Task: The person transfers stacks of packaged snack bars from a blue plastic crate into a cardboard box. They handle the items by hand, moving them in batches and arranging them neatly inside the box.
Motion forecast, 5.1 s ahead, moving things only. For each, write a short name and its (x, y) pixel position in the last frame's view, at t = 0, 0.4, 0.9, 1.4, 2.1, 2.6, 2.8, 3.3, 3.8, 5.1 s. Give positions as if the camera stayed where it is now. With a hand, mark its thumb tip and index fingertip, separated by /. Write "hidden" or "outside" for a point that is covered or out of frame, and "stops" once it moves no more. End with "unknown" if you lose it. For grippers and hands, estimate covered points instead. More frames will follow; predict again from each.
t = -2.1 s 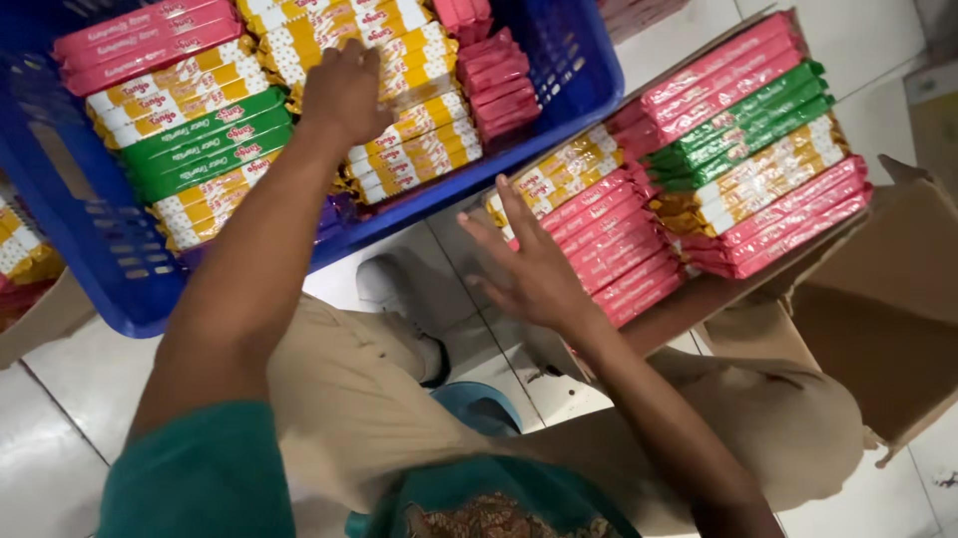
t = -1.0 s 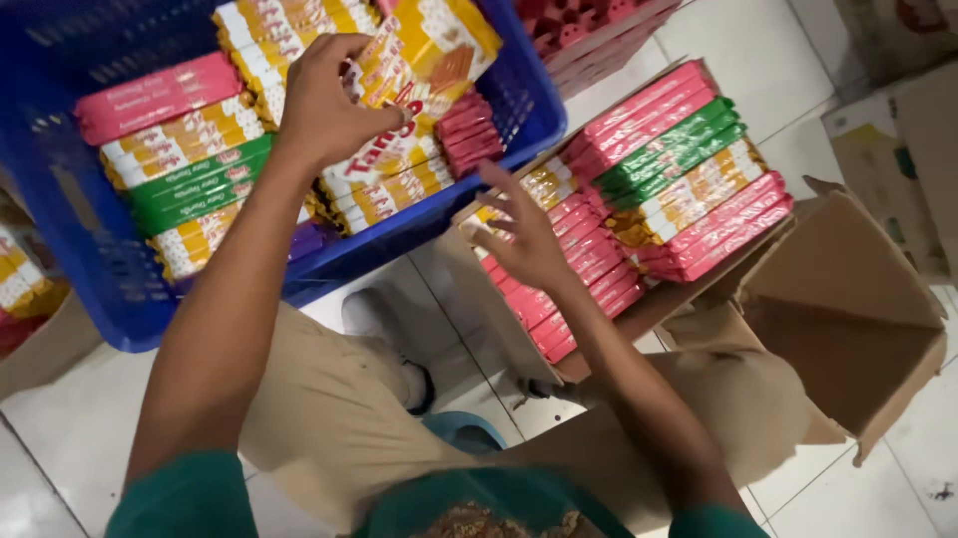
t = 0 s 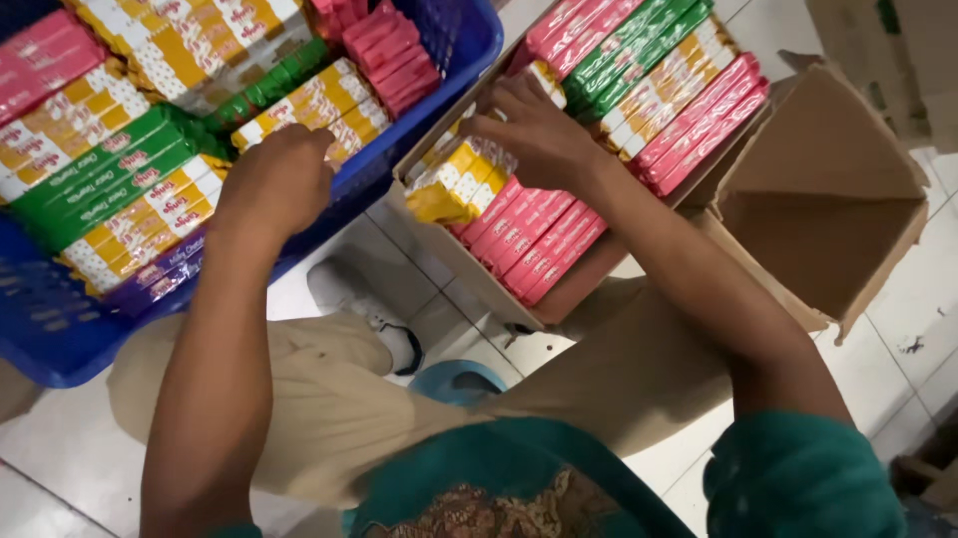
yellow-and-white wafer pack stack: (482, 152) (472, 142) (477, 133) stops
purple wafer pack stack: (172, 273) (172, 273) (172, 273) (172, 273) (172, 273) (172, 273) (172, 273) (168, 271) (163, 265) (129, 277)
left hand: (327, 173)/(323, 163) (317, 192)/(333, 187) (325, 194)/(340, 184) (212, 200)/(231, 181) (267, 212)/(267, 193) (251, 209)/(266, 193) (242, 210)/(258, 198) (231, 215)/(235, 190) (241, 285)/(176, 221) (179, 287)/(187, 250)
right hand: (521, 145)/(460, 135) (519, 120)/(455, 103) (510, 142)/(432, 132) (464, 184)/(400, 149) (413, 167)/(380, 141) (414, 187)/(383, 146) (411, 192)/(383, 143) (416, 198)/(383, 146) (417, 205)/(388, 153) (411, 202)/(379, 149)

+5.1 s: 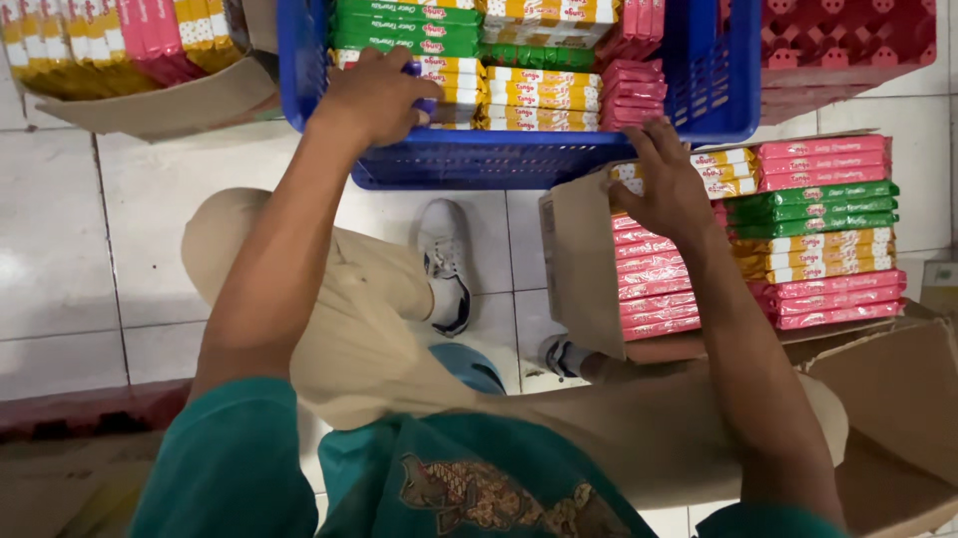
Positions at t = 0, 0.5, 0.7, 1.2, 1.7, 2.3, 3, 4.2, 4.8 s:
purple wafer pack stack: (401, 90) (387, 65) (472, 35) (731, 209) (725, 254) (688, 230) (695, 222) stops
yellow-and-white wafer pack stack: (412, 85) (412, 85) (412, 85) (412, 85) (412, 85) (412, 85) (412, 85) (518, 31) (760, 183)
left hand: (422, 121)/(442, 104) (388, 89)/(420, 63) (447, 65)/(486, 35) (722, 240)/(790, 176) (566, 132)/(589, 82) (557, 149)/(566, 99) (439, 49)/(445, 21) (500, 58)/outside (771, 221)/(832, 131)
right hand: (613, 188)/(628, 134) (613, 173)/(631, 126) (628, 183)/(656, 120) (689, 254)/(753, 187) (736, 274)/(728, 224) (701, 256)/(684, 207) (646, 264)/(661, 183) (633, 187)/(648, 130) (703, 249)/(806, 165)

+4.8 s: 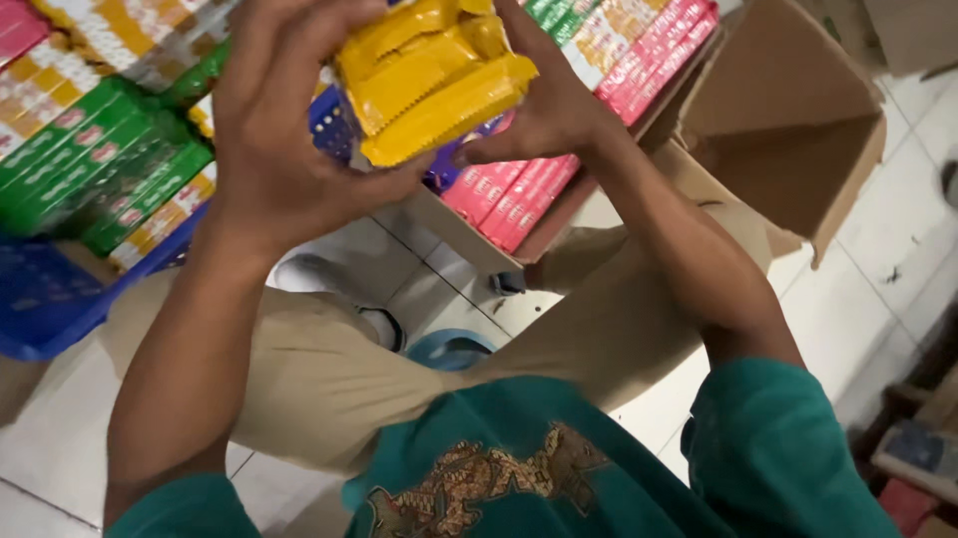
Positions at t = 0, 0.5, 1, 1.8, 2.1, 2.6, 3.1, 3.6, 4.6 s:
yellow-and-white wafer pack stack: (427, 78) (518, 164) (526, 149) (519, 146) stops
green wafer pack stack: (72, 154) (72, 154) (72, 154) (72, 154) (72, 154) (72, 154) (72, 154) (91, 167) (441, 41)
left hand: (440, 128)/(373, 17) (404, 144)/(350, 51) (323, 149)/(307, 83) (323, 164)/(305, 105) (311, 164)/(285, 110) (66, 100)/(1, 80) (141, 177)/(75, 119) (151, 184)/(113, 108) (451, 134)/outside
right hand: (457, 164)/(451, 20) (558, 179)/(526, 107) (538, 150)/(500, 138) (504, 229)/(457, 152) (448, 184)/(430, 112) (446, 174)/(430, 105) (405, 125)/(406, 125) (391, 180)/(348, 104) (461, 157)/(469, 44)

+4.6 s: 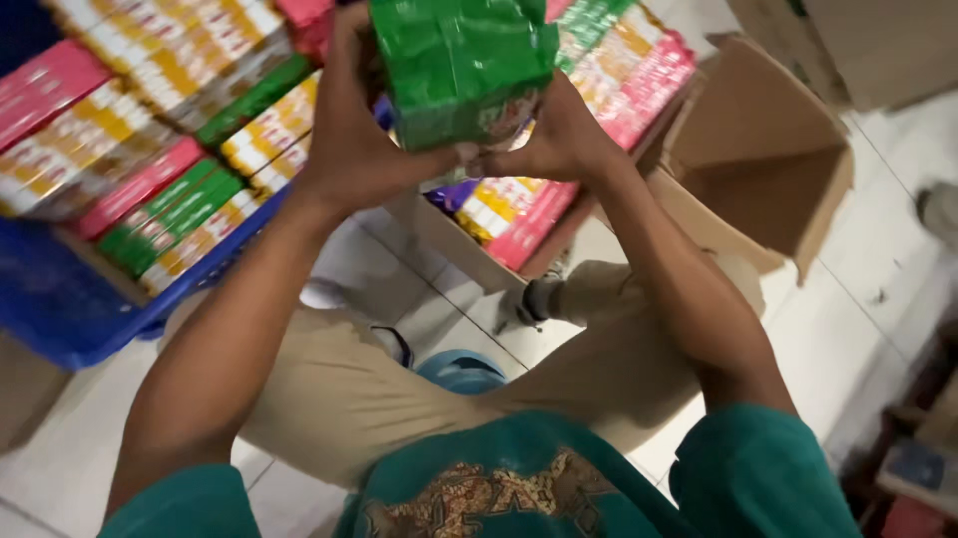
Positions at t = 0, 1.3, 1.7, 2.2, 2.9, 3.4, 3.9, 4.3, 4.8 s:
green wafer pack stack: (461, 72) (554, 209) (558, 219) (552, 201) stops
yellow-and-white wafer pack stack: (75, 146) (75, 146) (75, 146) (75, 146) (75, 146) (96, 158) (38, 124) outside (499, 139)
left hand: (470, 145)/(405, 24) (402, 214)/(398, 146) (399, 219)/(392, 158) (356, 200)/(339, 172) (116, 169)/(47, 109) (143, 165)/(84, 114) (106, 139)/(12, 89) (195, 66)/outside (503, 162)/(520, 142)
right hand: (474, 170)/(481, 75) (573, 218)/(535, 195) (516, 262)/(505, 196) (482, 235)/(484, 189) (403, 201)/(361, 150) (401, 213)/(356, 142) (409, 208)/(341, 143) (391, 106)/(393, 103) (532, 121)/(503, 70)

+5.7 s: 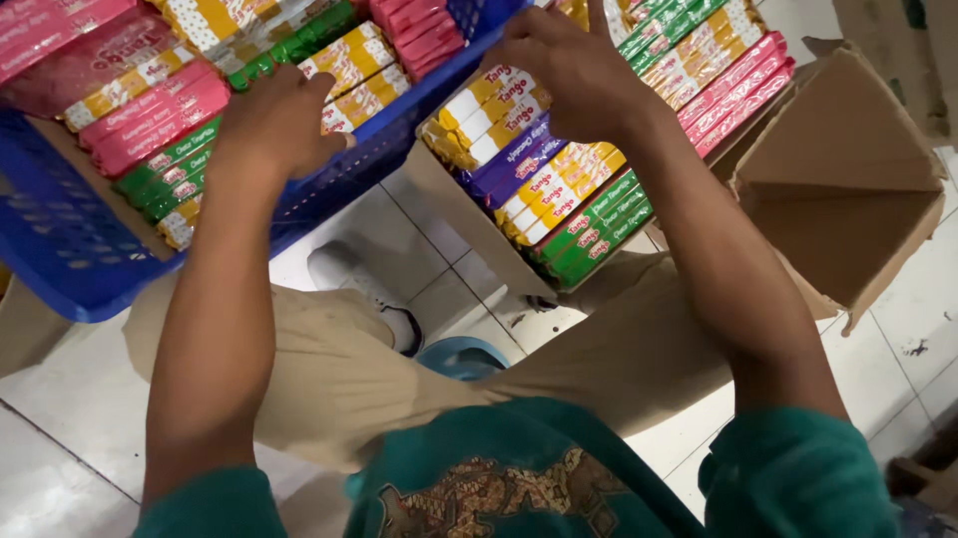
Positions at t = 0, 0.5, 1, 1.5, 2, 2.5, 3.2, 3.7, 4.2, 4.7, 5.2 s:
yellow-and-white wafer pack stack: (509, 97) (495, 92) (498, 74) stops
pink wafer pack stack: (67, 42) (67, 42) (67, 42) (67, 42) (51, 44) outside (338, 53) (584, 107) (570, 140) (542, 129) (542, 129)
left hand: (346, 143)/(325, 91) (334, 155)/(307, 114) (240, 107)/(220, 34) (110, 50)/outside (142, 64)/outside outside (401, 176)/(207, 9) (408, 155)/outside (320, 38)/outside (324, 46)/(283, 3) (292, 50)/(262, 34)
right hand: (569, 108)/(488, 72) (555, 91)/(470, 61) (487, 149)/(449, 51) (403, 210)/(365, 170) (396, 229)/(357, 180) (405, 238)/(357, 185) (444, 243)/(446, 81) (601, 200)/(648, 71) (631, 148)/(553, 114) (546, 200)/(499, 108) (469, 142)/(456, 71)

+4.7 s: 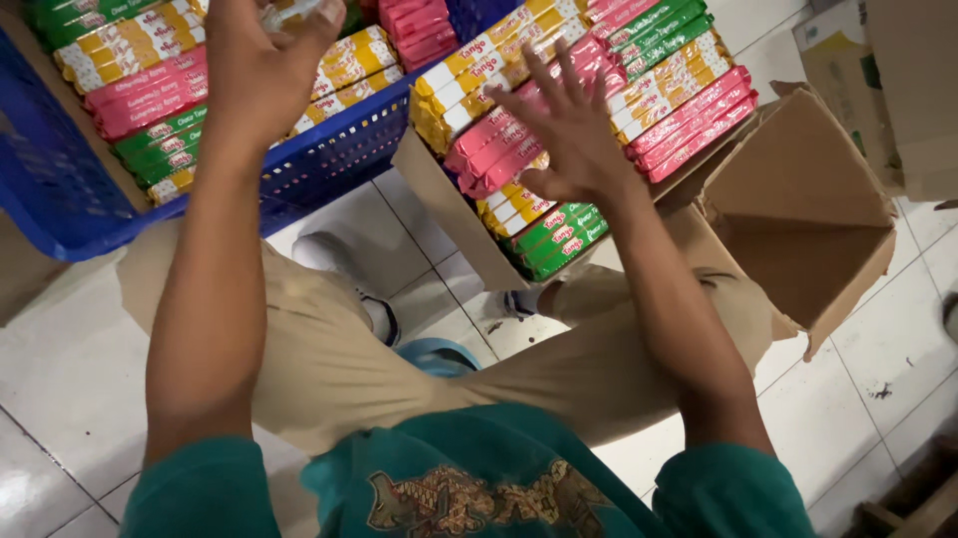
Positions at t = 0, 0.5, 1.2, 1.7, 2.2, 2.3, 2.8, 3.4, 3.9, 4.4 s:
yellow-and-white wafer pack stack: outside outside outside outside outside outside outside (622, 155) (567, 183) (559, 176)
left hand: (336, 9)/outside (307, 15)/outside (302, 29)/outside (325, 29)/outside outside outside (548, 45)/outside (399, 105)/(381, 52) (404, 136)/(374, 104) (410, 140)/(372, 103)
right hand: (526, 181)/(490, 96) (460, 124)/(454, 60) (457, 132)/(452, 66) (458, 136)/(452, 76) (450, 129)/(444, 60) (457, 119)/(452, 50) (530, 110)/outside (654, 180)/(667, 124) (604, 181)/(560, 154) (586, 206)/(530, 135)

